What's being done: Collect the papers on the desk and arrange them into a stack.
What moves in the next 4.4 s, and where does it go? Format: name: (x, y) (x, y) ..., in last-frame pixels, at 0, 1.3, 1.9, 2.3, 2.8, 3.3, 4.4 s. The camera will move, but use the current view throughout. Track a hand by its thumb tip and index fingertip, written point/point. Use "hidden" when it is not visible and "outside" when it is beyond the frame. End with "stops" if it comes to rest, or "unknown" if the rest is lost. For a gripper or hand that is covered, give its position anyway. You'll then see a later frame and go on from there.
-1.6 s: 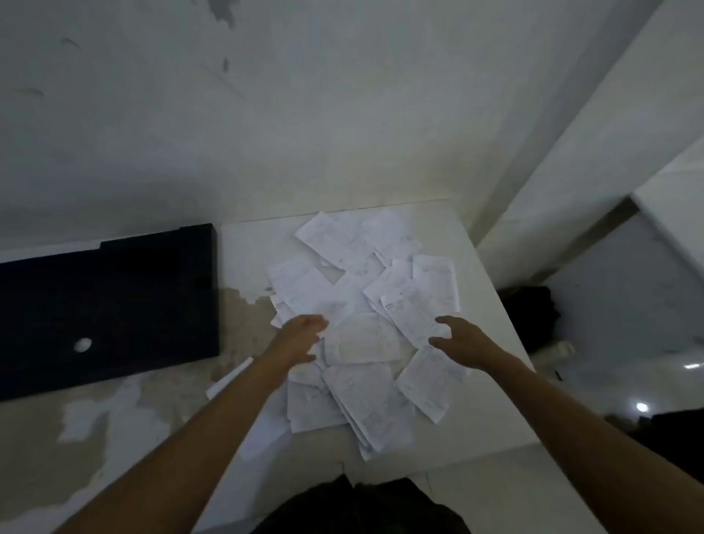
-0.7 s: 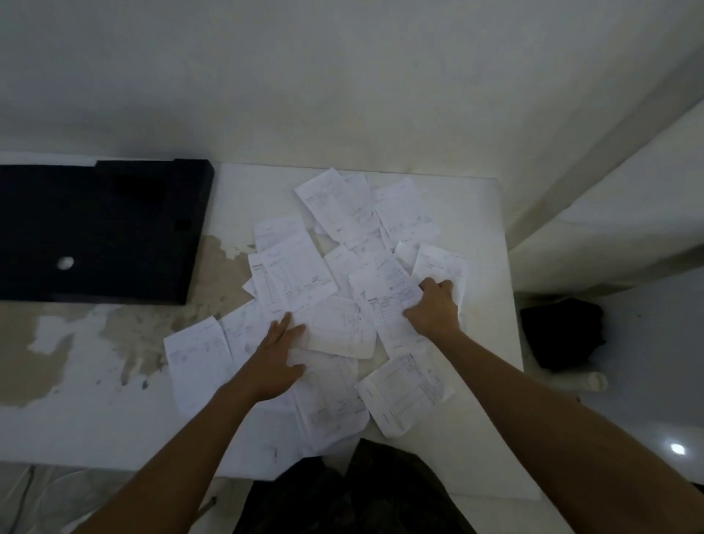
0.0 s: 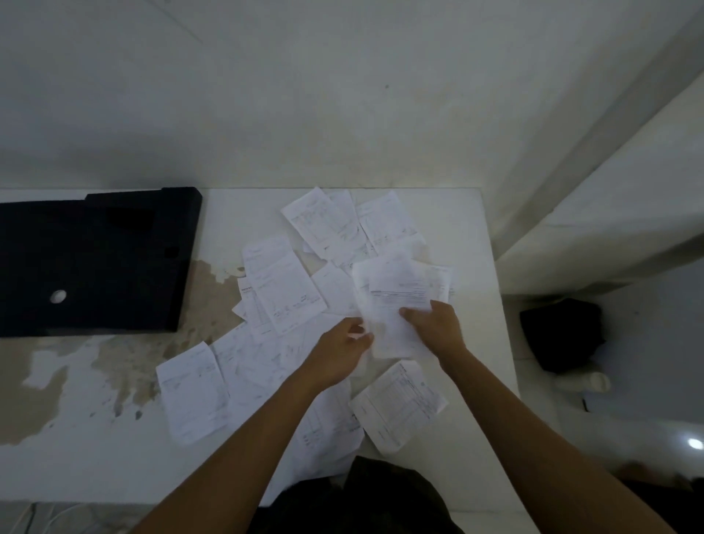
stack of white paper receipts: (394, 304) (459, 391) (410, 426) (350, 419) (291, 432) (290, 432) (385, 386)
small pile of white receipts: (328, 429) (328, 429) (328, 429) (328, 429) (275, 431) hidden hidden
left hand: (370, 331)/(364, 318) (340, 381)/(345, 357) (319, 408)/(332, 385) (254, 418)/(263, 394) (273, 424)/(282, 411) (281, 411)/(294, 389) (375, 394)/(365, 364)
right hand: (403, 309)/(404, 307) (461, 385)/(468, 387) (407, 425)/(428, 423) (352, 414)/(362, 422) (292, 435)/(305, 421) (303, 412)/(339, 392) (400, 394)/(402, 360)

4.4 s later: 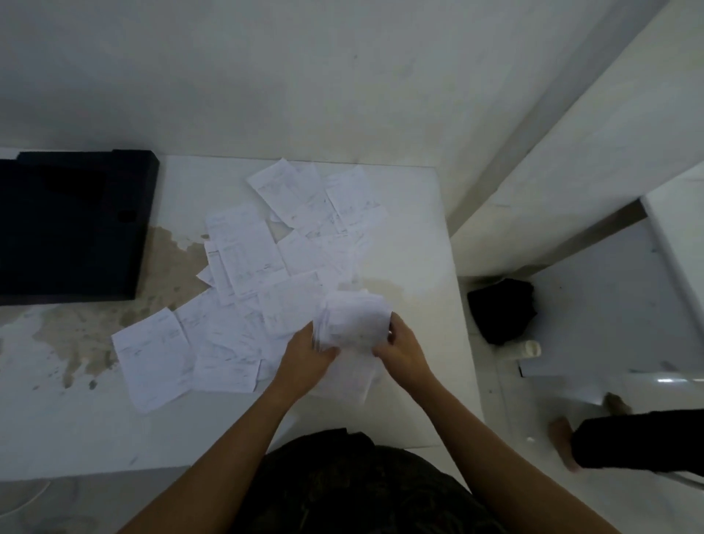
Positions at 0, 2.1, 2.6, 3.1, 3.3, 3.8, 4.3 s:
stack of white paper receipts: (354, 336) (372, 316) (372, 323) (369, 316) (366, 317) (372, 306) (368, 304)
left hand: (346, 343)/(335, 319) (360, 310)/(344, 322) (362, 328)/(358, 323) (371, 330)/(369, 318) (362, 313)/(354, 302) (342, 277)/(363, 285) (346, 289)/(356, 289)
right hand: (369, 341)/(369, 313) (385, 310)/(381, 305) (384, 303)/(382, 300) (359, 297)/(394, 271) (377, 300)/(384, 290) (392, 299)/(381, 300) (380, 310)/(373, 295)

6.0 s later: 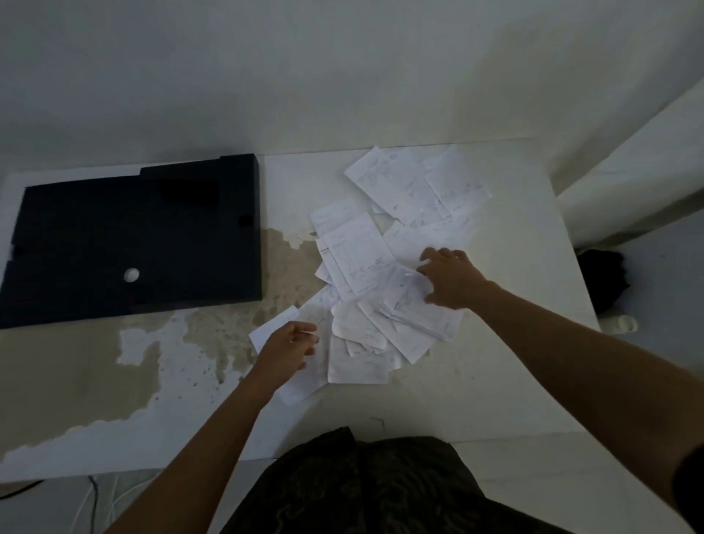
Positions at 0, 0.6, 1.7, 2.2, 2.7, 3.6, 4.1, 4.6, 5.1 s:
stack of white paper receipts: (418, 302) (418, 317) (407, 267) (352, 249) (351, 267) (366, 275) (336, 282) (370, 317) (335, 336)
white paper receipt: (361, 253) (361, 253) (361, 253) (319, 241) (314, 257) hidden hidden hidden hidden
left hand: (309, 336)/(316, 328) (341, 339)/(336, 328) (317, 277)/(316, 272) (318, 269)/(325, 266) (316, 282)/(321, 278) (306, 279)/(319, 280) (320, 286)/(314, 283) (297, 327)/(297, 319) (312, 350)/(318, 334)
right hand: (423, 300)/(416, 272) (427, 319)/(436, 317) (413, 272)/(417, 267) (356, 243)/(365, 248) (363, 262)/(370, 249) (372, 271)/(391, 241) (342, 279)/(357, 262) (374, 309)/(388, 314) (344, 333)/(356, 327)

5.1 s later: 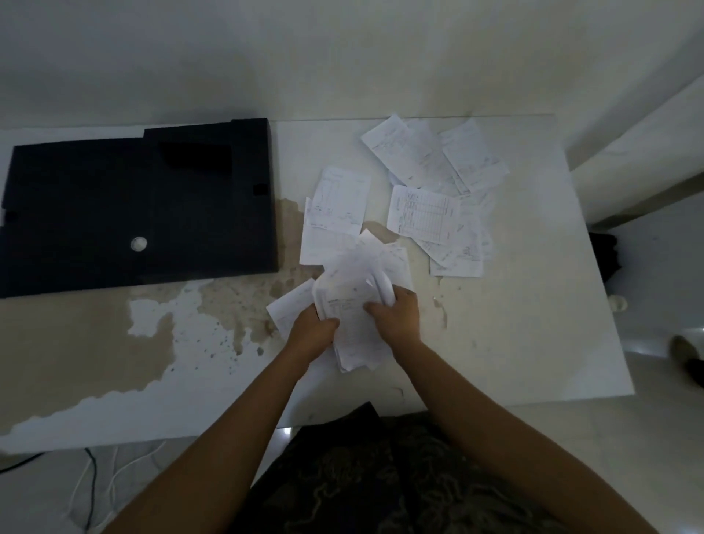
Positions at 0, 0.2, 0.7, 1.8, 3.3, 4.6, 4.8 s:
stack of white paper receipts: (356, 308) (359, 313) (394, 289) (488, 276) (517, 274) (496, 278) (488, 272)
left hand: (334, 322)/(339, 306) (338, 322)/(339, 309) (375, 300)/(368, 286) (472, 277)/(465, 263) (507, 284)/(493, 273) (492, 269)/(473, 260) (481, 259)/(461, 251)
right hand: (366, 305)/(377, 299) (369, 302)/(398, 293) (409, 303)/(411, 302) (513, 264)/(494, 265) (529, 278)/(515, 273) (519, 276)/(515, 263) (528, 263)/(514, 272)

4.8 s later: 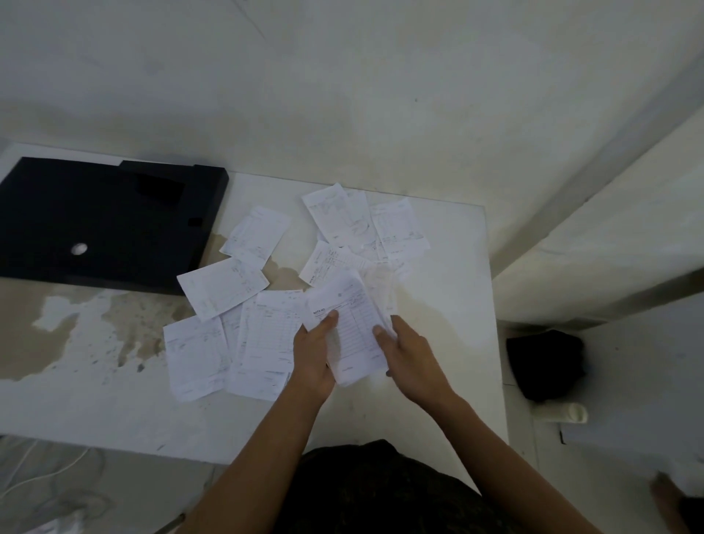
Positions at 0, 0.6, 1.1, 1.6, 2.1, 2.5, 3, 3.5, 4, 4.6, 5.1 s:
stack of white paper receipts: (350, 328) (351, 326) (355, 313) (377, 323) (373, 330) (365, 337) (279, 347) (259, 355) (275, 347) (218, 308) (234, 311)
small pile of white receipts: (267, 339) (267, 339) (267, 339) (267, 339) (267, 339) (267, 339) (262, 334) (267, 319) hidden hidden hidden
left hand: (344, 314)/(340, 306) (340, 307)/(370, 322) (339, 294)/(346, 284) (372, 323)/(368, 312) (351, 338)/(354, 339) (348, 337)/(349, 331) (208, 353)/(209, 355) (151, 361)/(157, 362) (159, 349)/(157, 344) (162, 335)/(173, 333) (158, 290)/(171, 281)
right hand: (377, 324)/(374, 333) (384, 307)/(386, 318) (399, 288)/(393, 282) (398, 341)/(395, 312) (387, 337)/(394, 324) (378, 340)/(376, 324) (280, 337)/(292, 337) (271, 349)/(296, 330) (279, 349)/(300, 340) (216, 298)/(236, 303) (233, 303)/(250, 307)

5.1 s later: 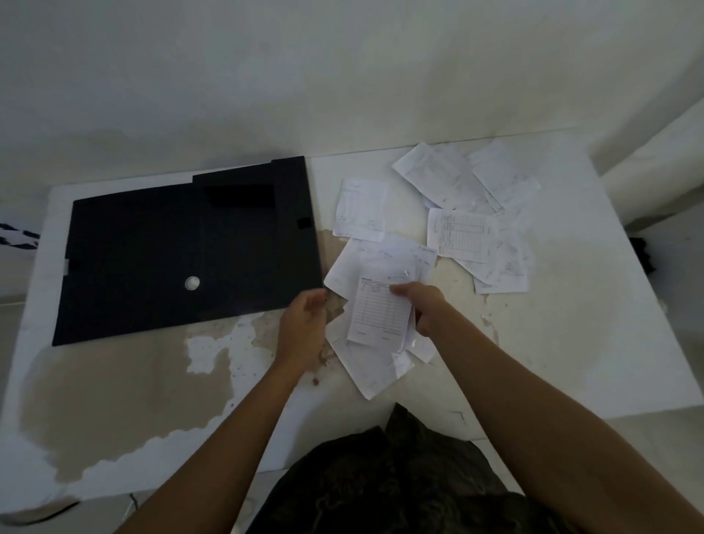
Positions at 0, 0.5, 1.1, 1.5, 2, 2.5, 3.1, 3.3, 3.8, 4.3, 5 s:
stack of white paper receipts: (385, 303) (398, 299) (384, 256) (358, 230) (373, 239) (371, 258) (407, 323) (379, 345) (372, 355) (386, 338) (505, 289)
white paper receipt: (367, 359) (367, 359) (367, 359) (367, 359) (367, 359) (367, 359) (360, 339) (373, 383) (372, 390) hidden hidden
white paper receipt: (361, 209) (361, 209) (361, 209) (360, 188) (390, 202) (370, 209) hidden hidden hidden hidden hidden
white paper receipt: (345, 270) (357, 257) (344, 269) (342, 275) hidden hidden hidden hidden hidden hidden hidden
left hand: (322, 303)/(326, 290) (359, 282)/(356, 265) (344, 236)/(346, 215) (337, 235)/(345, 217) (336, 237)/(336, 220) (321, 277)/(328, 255) (346, 351)/(354, 339) (349, 351)/(359, 341) (358, 361)/(363, 352) (375, 347)/(359, 340) (500, 292)/(492, 279)
right hand: (386, 295)/(394, 294) (399, 292)/(403, 290) (389, 241)/(394, 240) (370, 220)/(377, 217) (379, 228)/(400, 240) (380, 250)/(386, 245) (396, 313)/(412, 303) (385, 332)/(388, 323) (385, 341)/(391, 326) (388, 333)/(395, 310) (556, 290)/(533, 299)

